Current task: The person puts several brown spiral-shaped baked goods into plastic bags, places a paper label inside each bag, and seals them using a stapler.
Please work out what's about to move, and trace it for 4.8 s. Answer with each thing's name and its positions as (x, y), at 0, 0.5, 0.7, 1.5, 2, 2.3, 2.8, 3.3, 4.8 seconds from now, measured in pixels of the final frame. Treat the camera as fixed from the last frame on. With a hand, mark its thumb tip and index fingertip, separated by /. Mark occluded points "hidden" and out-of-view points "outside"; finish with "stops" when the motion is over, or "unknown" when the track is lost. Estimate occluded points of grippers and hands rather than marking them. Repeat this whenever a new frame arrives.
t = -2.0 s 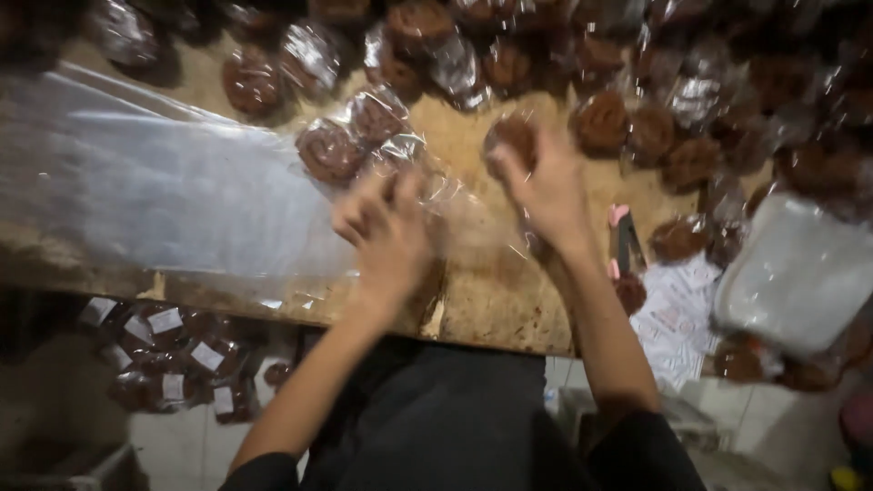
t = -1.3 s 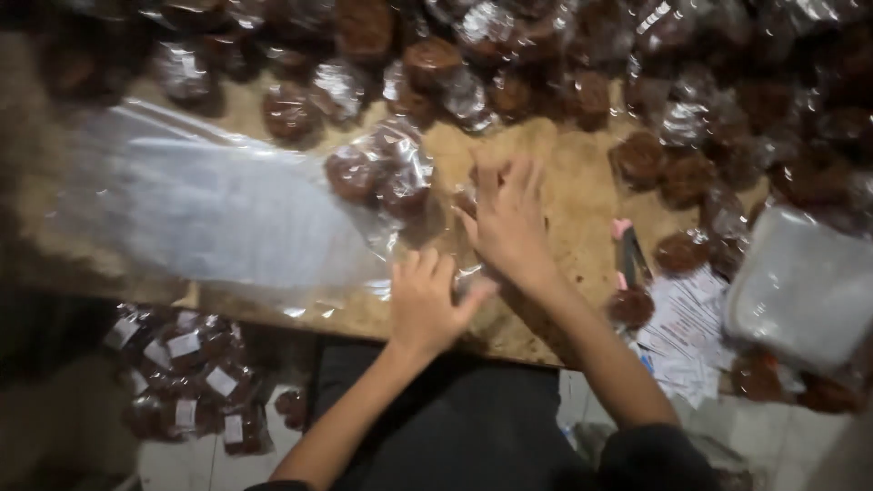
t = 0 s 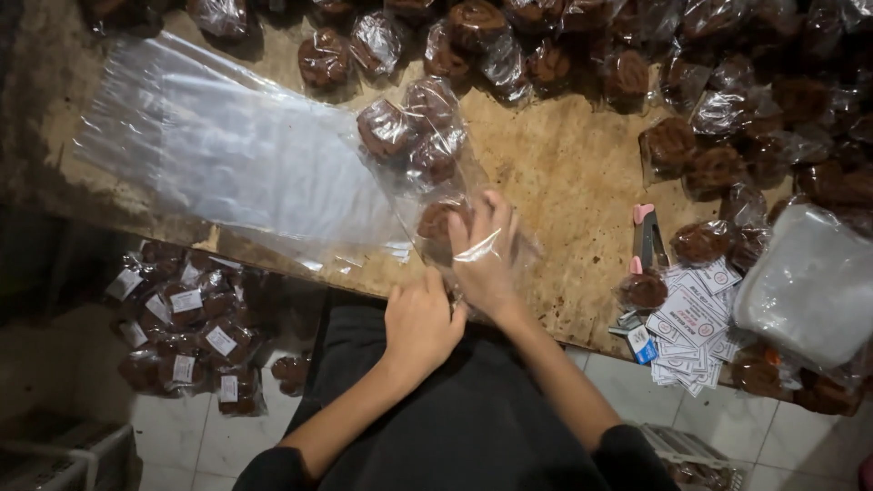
clear plastic bag: (439, 191) (441, 195) (443, 193) (442, 216) (445, 220) (435, 214) (447, 219) (449, 224) (459, 209)
wrapped brown spiral cake: (385, 130) (385, 130) (385, 130) (379, 163) (383, 182) (377, 182) (381, 187) (377, 173) (391, 176)
wrapped brown spiral cake: (431, 104) (431, 104) (431, 104) (431, 137) (425, 150) (420, 150) (423, 153) (424, 142) (431, 137)
wrapped brown spiral cake: (435, 154) (435, 154) (435, 154) (432, 183) (438, 197) (433, 198) (436, 200) (434, 188) (445, 184)
wrapped brown spiral cake: (445, 226) (447, 220) (441, 220) (439, 241) (442, 244) (439, 236) (445, 242) (440, 244) (447, 235)
wrapped brown spiral cake: (506, 71) (506, 71) (506, 71) (506, 71) (506, 71) (506, 71) (507, 85) (494, 105) (489, 198)
wrapped brown spiral cake: (476, 25) (476, 25) (476, 25) (476, 25) (477, 30) (524, 9) (509, 20) (509, 20) hidden
left hand: (459, 304)/(440, 293) (463, 295)/(441, 296) (478, 313)/(449, 303) (440, 208)/(446, 170) (450, 225)/(459, 176) (449, 223)/(455, 174) (449, 221)/(457, 172) (452, 219)/(460, 179) (545, 305)/(553, 281)
right hand: (448, 225)/(467, 199) (441, 249)/(443, 211) (451, 249)/(444, 215) (444, 260)/(469, 203) (477, 69)/(452, 23) (515, 9)/outside (490, 101)/(514, 58) (469, 134)/(506, 69) (509, 232)/(530, 213)

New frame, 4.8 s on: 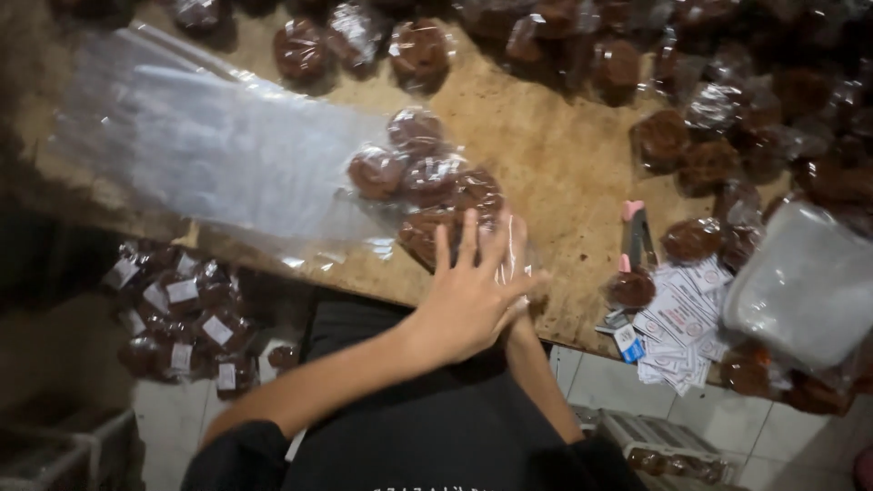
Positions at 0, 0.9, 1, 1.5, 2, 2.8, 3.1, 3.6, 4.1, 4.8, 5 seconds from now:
clear plastic bag: (443, 207) (452, 207) (456, 211) (458, 211) (456, 208) (456, 210) (472, 226) (512, 250) (518, 266) (533, 263) (529, 257)
white paper label: hidden hidden hidden (699, 336) (555, 342) (451, 200) hidden hidden hidden hidden hidden
wrapped brown spiral cake: (375, 172) (386, 154) (385, 157) (384, 161) (385, 164) (386, 188) (393, 202) hidden hidden hidden hidden
wrapped brown spiral cake: (416, 132) (432, 130) (428, 131) (430, 128) (430, 129) (424, 148) hidden hidden hidden hidden hidden
left hand: (527, 308)/(537, 283) (455, 227)/(487, 203) (455, 225)/(487, 206) (436, 236)/(482, 195) (504, 292)/(504, 295) (471, 243)/(483, 215) (521, 261)/(571, 195) (507, 235)/(504, 245) (536, 290)/(533, 239) (536, 253)/(534, 245) (513, 212)/(501, 226)
right hand: (496, 230)/(518, 211) (452, 258)/(456, 256) (451, 266)/(449, 264) (697, 326)/(720, 334) (602, 335)/(606, 321) (595, 249)/(556, 228) (550, 287)/(535, 274) (517, 268)/(526, 224) (540, 267)/(540, 256) (564, 240)/(542, 235) (530, 254)/(528, 234)

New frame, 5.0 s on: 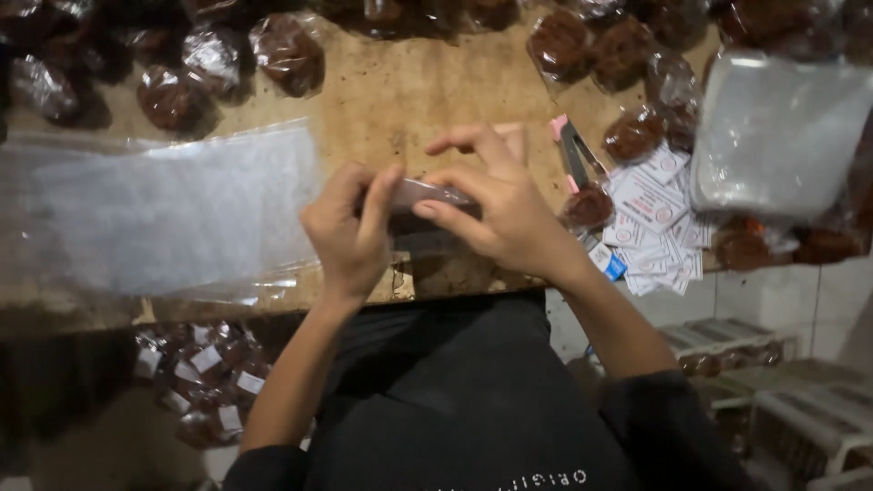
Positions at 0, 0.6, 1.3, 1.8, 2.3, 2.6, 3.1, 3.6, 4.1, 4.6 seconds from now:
pink and black stapler: (573, 151) (573, 151) (422, 155) (456, 154) (477, 86) (561, 137) stops
clear plastic bag: (430, 211) (414, 248) (437, 266) (432, 271) (322, 326) hidden hidden hidden hidden hidden
white paper label: hidden (418, 247) (452, 262) (458, 274) (326, 349) hidden hidden hidden hidden hidden
clear plastic bag: hidden hidden hidden hidden hidden hidden hidden hidden (179, 231) (216, 174)
wrapped brown spiral cake: (288, 55) (288, 55) (288, 55) (288, 55) (288, 55) (288, 55) (379, 118) hidden hidden hidden
wrapped brown spiral cake: (48, 94) (48, 94) (48, 94) (48, 94) (48, 94) (48, 94) (48, 94) (137, 165) (404, 101) (406, 111)
left hand: (393, 173)/(395, 191) (404, 206)/(393, 178) (411, 215)/(396, 191) (415, 211)/(386, 194) (326, 349)/(322, 253) (11, 189)/outside (335, 36)/outside (313, 235)/(276, 211) (335, 241)/(294, 220) (316, 221)/(292, 230)
right hand: (423, 208)/(422, 189) (468, 141)/(467, 142) (391, 141)/(398, 185) (419, 126)/(435, 176) (430, 81)/(466, 86) outside (305, 17)/(328, 8) (179, 158)/(157, 132) (393, 133)/(362, 102) (465, 162)/(472, 149)

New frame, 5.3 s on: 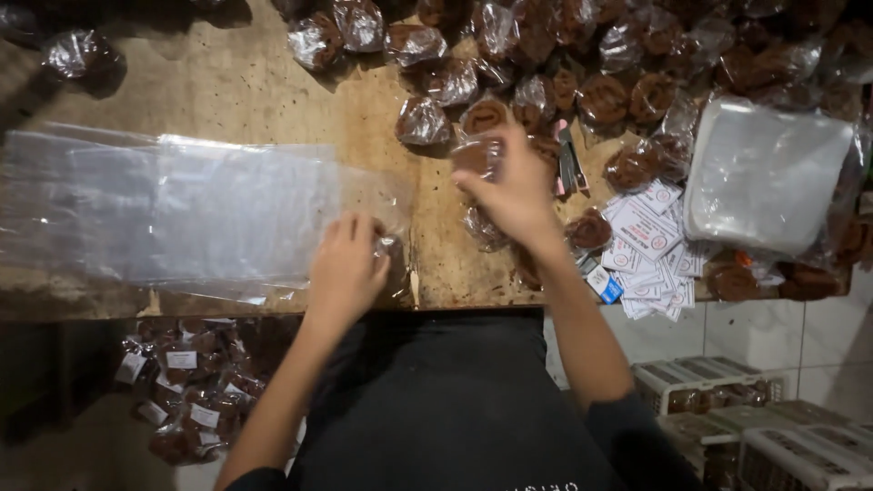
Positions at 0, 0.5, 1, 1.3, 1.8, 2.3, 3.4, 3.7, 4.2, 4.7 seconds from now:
clear plastic bag: (286, 211) (315, 185) (312, 187) (312, 198) (343, 196) (337, 208) (323, 209) (332, 208) (364, 194) (391, 206)
wrapped brown spiral cake: (479, 158) (447, 217) (483, 212) (429, 264) (405, 242) (380, 247) (351, 243) (354, 237) (363, 224) (358, 205)
wrapped brown spiral cake: (529, 266) (529, 266) (529, 266) (529, 266) (529, 266) (486, 244) (425, 274) (412, 213) (407, 186) (416, 189)
left hand: (376, 254)/(374, 233) (395, 261)/(399, 244) (395, 260)/(391, 247) (392, 260)/(394, 253) (425, 276)/(437, 249) (403, 262)/(393, 231) (401, 240)/(387, 204) (426, 248)/(423, 204) (428, 233)/(400, 209) (413, 207)/(419, 173)
right hand: (452, 184)/(486, 140) (419, 248)/(449, 191) (447, 229)/(473, 188) (437, 272)/(411, 241) (410, 243)/(405, 218) (460, 256)/(490, 218) (438, 267)/(419, 244) (432, 220)/(431, 193) (485, 220)/(486, 221) (418, 257)/(438, 226)

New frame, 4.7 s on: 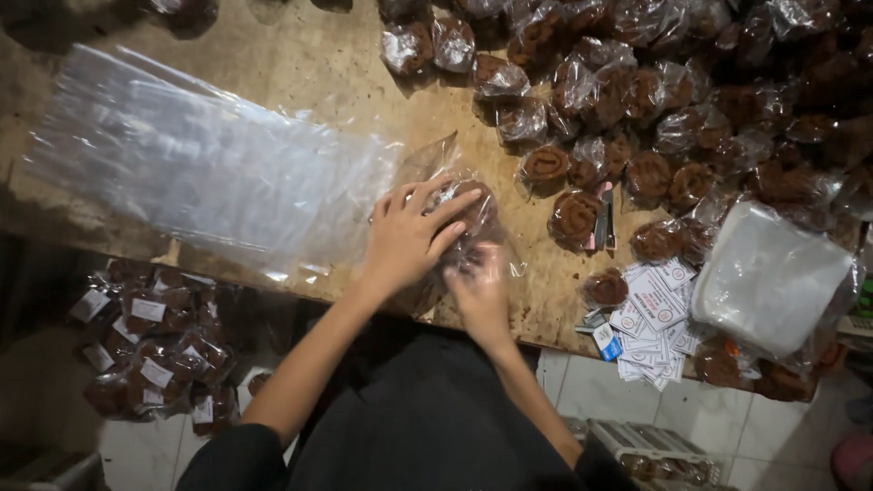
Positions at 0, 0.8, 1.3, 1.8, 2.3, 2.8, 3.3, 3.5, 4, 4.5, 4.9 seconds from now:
clear plastic bag: (443, 218) (441, 204) (432, 178) (432, 173) (433, 175) (445, 206) (441, 197) (449, 199) (424, 160) (417, 147) (422, 155)
wrapped brown spiral cake: (406, 207) (418, 225) (409, 176) (411, 176) (411, 176) (404, 167) (389, 159) (388, 160) (377, 106) stops
wrapped brown spiral cake: (468, 207) (468, 214) (460, 166) (458, 158) (458, 158) (444, 134) (436, 130) (435, 132) (426, 92) stops
wrapped brown spiral cake: (544, 168) (540, 134) (534, 225) (464, 243) (452, 225) (449, 181) (435, 170) (430, 166) (416, 155) stops
wrapped brown spiral cake: (574, 218) (574, 218) (574, 218) (574, 218) (574, 218) (574, 218) (574, 218) (574, 218) (552, 198) (510, 202) (506, 216)
wrapped brown spiral cake: (588, 161) (588, 161) (588, 161) (588, 161) (588, 161) (588, 161) (588, 161) (588, 161) (588, 161) (541, 176) (542, 173)
left hand: (463, 224)/(476, 194) (468, 281)/(492, 227) (440, 238)/(483, 194) (440, 252)/(440, 238) (443, 262)/(421, 256) (464, 331)/(460, 331) (463, 207)/(466, 150) (446, 218)/(463, 147) (470, 258)/(462, 230) (461, 261)/(452, 235) (459, 234)/(442, 235)
right hand: (448, 271)/(473, 246) (482, 126)/(512, 91) (499, 233)/(525, 206) (458, 233)/(467, 212) (447, 253)/(462, 216) (439, 213)/(457, 152) (454, 229)/(474, 179) (552, 229)/(556, 233) (517, 196)/(555, 178) (487, 216)/(513, 177) (525, 191)/(556, 166)

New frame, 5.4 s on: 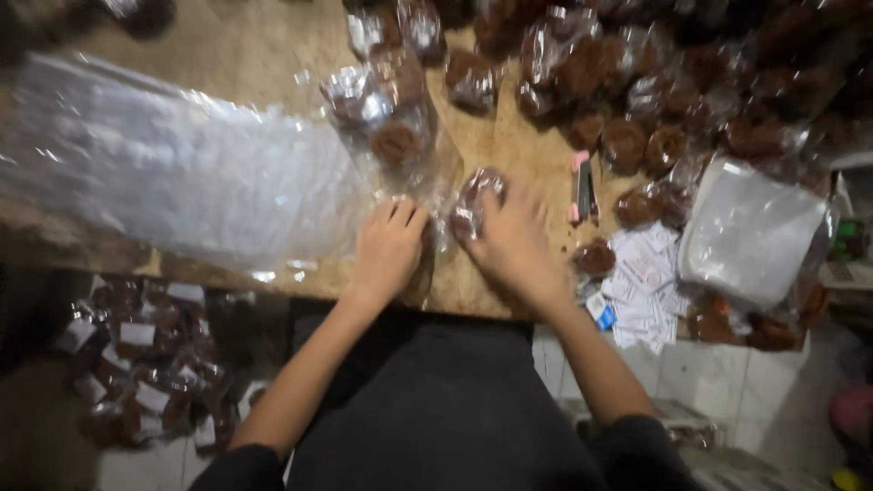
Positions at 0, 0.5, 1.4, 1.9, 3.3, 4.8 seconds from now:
clear plastic bag: (396, 147) (398, 142) (403, 151) (404, 160) (418, 181) (414, 183)
wrapped brown spiral cake: (397, 78) (397, 78) (397, 78) (397, 78) (389, 107) (392, 103)
wrapped brown spiral cake: (396, 142) (396, 142) (396, 142) (396, 142) hidden (415, 152)
wrapped brown spiral cake: (480, 202) (530, 129) (545, 139) stops
wrapped brown spiral cake: hidden hidden (532, 218) (417, 210) (429, 187) (423, 208)
left hand: (420, 230)/(421, 220) (428, 254)/(422, 239) (429, 252)/(433, 246) (446, 259)/(454, 256) (410, 132)/(399, 94) (438, 174)/(420, 102)
right hand: (457, 239)/(480, 200) (501, 149)/(528, 123) (507, 239)/(524, 210) (413, 205)/(427, 203) (422, 205)/(431, 155) (390, 233)/(432, 163)

